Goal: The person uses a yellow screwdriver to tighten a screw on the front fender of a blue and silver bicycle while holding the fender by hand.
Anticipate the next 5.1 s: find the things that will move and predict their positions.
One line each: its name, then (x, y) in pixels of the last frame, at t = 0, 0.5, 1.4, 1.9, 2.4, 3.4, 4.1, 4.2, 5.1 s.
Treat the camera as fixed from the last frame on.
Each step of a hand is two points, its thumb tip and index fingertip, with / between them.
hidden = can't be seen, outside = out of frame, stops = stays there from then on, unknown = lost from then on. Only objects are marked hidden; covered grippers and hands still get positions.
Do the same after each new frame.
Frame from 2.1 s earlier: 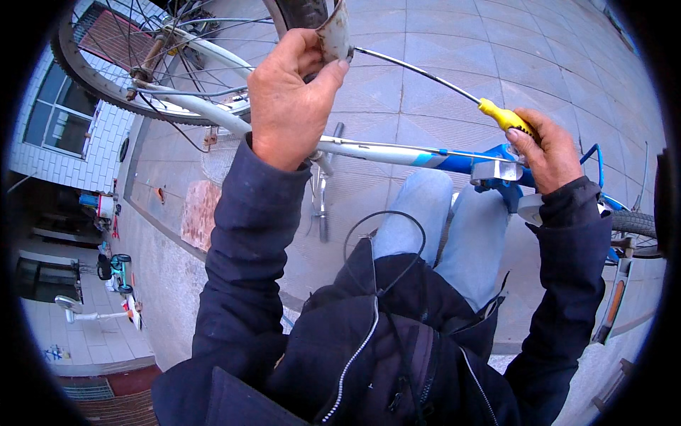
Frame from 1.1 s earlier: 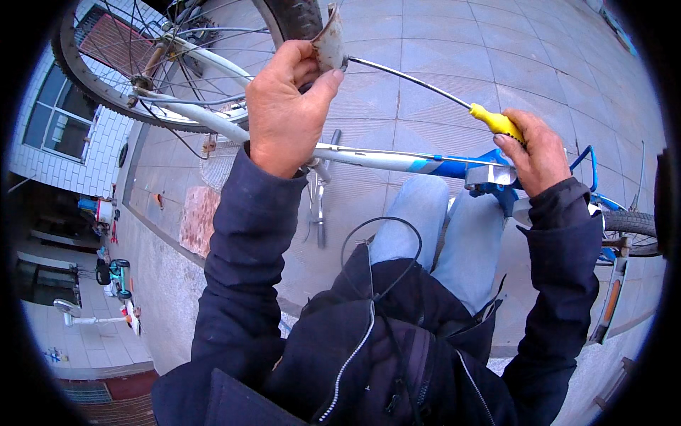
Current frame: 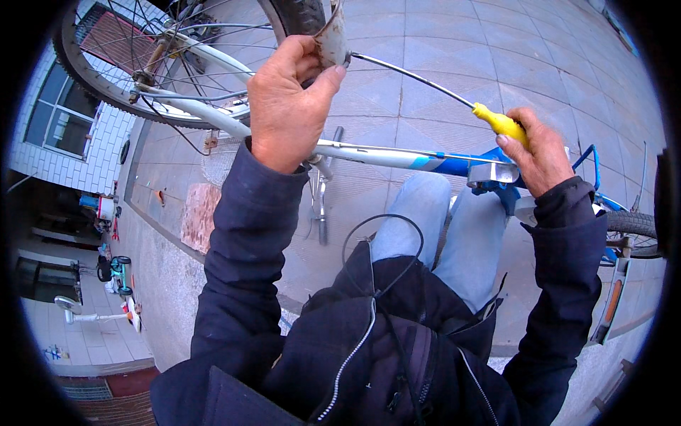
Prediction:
right hand: (501, 136)/(506, 116) (506, 130)/(508, 115) (500, 136)/(504, 120) (503, 133)/(508, 113) (500, 139)/(504, 117) (507, 130)/(518, 106) (502, 126)/(517, 104) (498, 133)/(510, 111) (500, 136)/(512, 118)

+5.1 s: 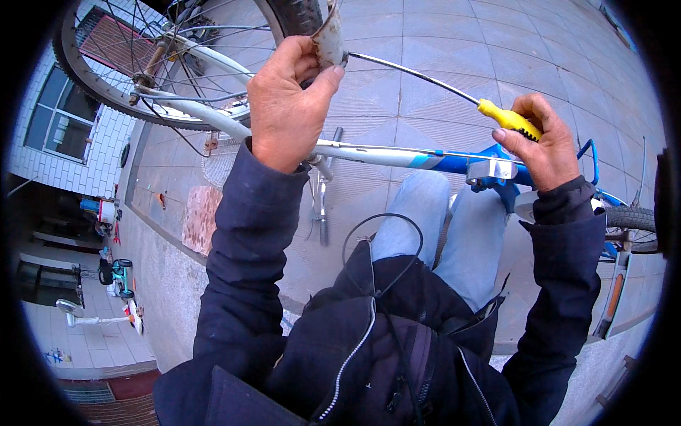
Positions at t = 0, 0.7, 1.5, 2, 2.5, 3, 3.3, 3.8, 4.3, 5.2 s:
right hand: (498, 132)/(509, 115) (499, 124)/(508, 111) (500, 126)/(504, 115) (504, 132)/(510, 111) (506, 121)/(507, 98) (495, 132)/(505, 109) (497, 129)/(498, 116) (495, 134)/(495, 117) (501, 125)/(507, 106) (502, 129)/(507, 109)

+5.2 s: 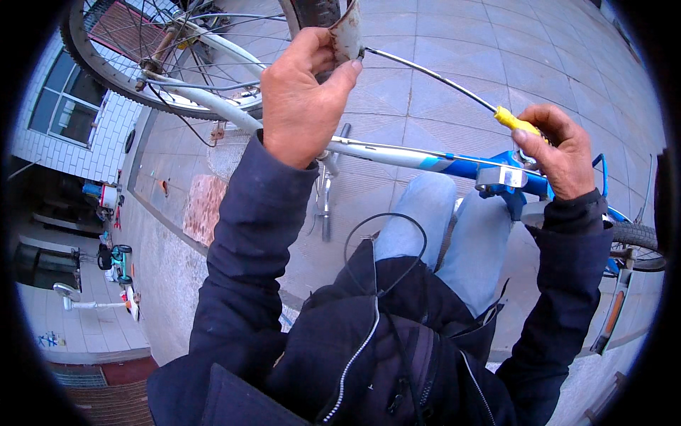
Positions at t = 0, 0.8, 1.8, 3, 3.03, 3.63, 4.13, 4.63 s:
yellow-handled screwdriver: (501, 114) (501, 115) (501, 99) stops
left hand: (356, 65)/(343, 44) (356, 64)/(345, 44) (355, 67)/(345, 43) (361, 82)/(352, 41) (361, 81)/(351, 41) (358, 83)/(348, 43) stops
right hand: (517, 137)/(522, 117) (514, 143)/(521, 120) (519, 129)/(526, 106) (547, 112)/(543, 100) (547, 112)/(542, 101) (546, 110)/(540, 106) (540, 116)/(537, 113) (551, 110)/(544, 107)

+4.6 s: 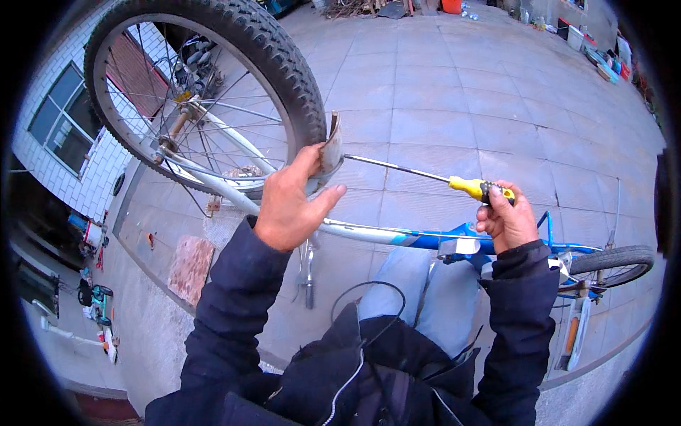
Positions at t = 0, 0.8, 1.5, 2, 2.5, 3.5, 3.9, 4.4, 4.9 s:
right hand: (497, 185)/(495, 180) (498, 174)/(490, 188) (499, 178)/(491, 184) (496, 173)/(485, 186) (498, 177)/(487, 185) (499, 178)/(488, 180) (497, 177)/(484, 190) (493, 177)/(484, 186) (497, 177)/(487, 178)

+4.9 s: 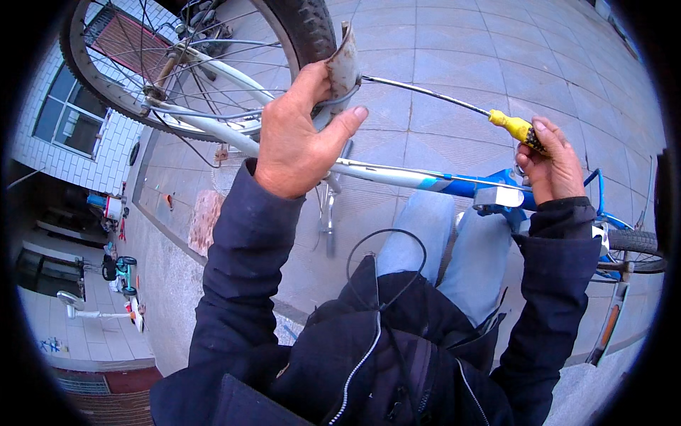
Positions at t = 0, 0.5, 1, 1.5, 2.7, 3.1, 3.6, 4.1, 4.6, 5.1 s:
yellow-handled screwdriver: (495, 116) (496, 119) (492, 124) (490, 123) (507, 119) (506, 115) (501, 110) (503, 105) (504, 104) (499, 110)
right hand: (544, 119)/(531, 120) (544, 123)/(533, 118) (540, 124)/(530, 124) (539, 120)/(526, 127) (546, 123)/(543, 119) (549, 127)/(545, 117) (553, 118)/(539, 118) (556, 117)/(542, 113) (552, 121)/(542, 112) (551, 114)/(532, 124)

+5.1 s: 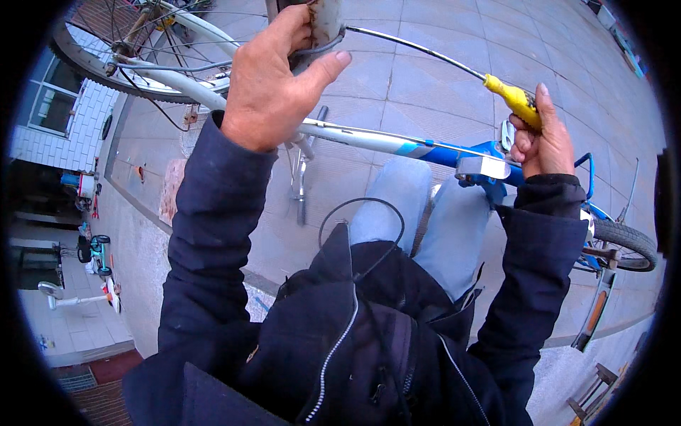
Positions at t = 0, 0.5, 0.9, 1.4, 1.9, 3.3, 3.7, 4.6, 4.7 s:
left hand: (351, 58)/(335, 19) (353, 60)/(334, 19) (353, 60)/(334, 21) (354, 59)/(338, 21) (349, 59)/(332, 22) (347, 59)/(329, 25) (347, 58)/(331, 22) (305, 21)/outside (276, 54)/(281, 31)
right hand: (546, 93)/(522, 101) (544, 102)/(531, 96) (550, 101)/(531, 100) (547, 99)/(533, 94) (546, 93)/(530, 92) (546, 90)/(530, 89) (549, 92)/(534, 87) (552, 102)/(541, 103) (553, 104)/(540, 102)

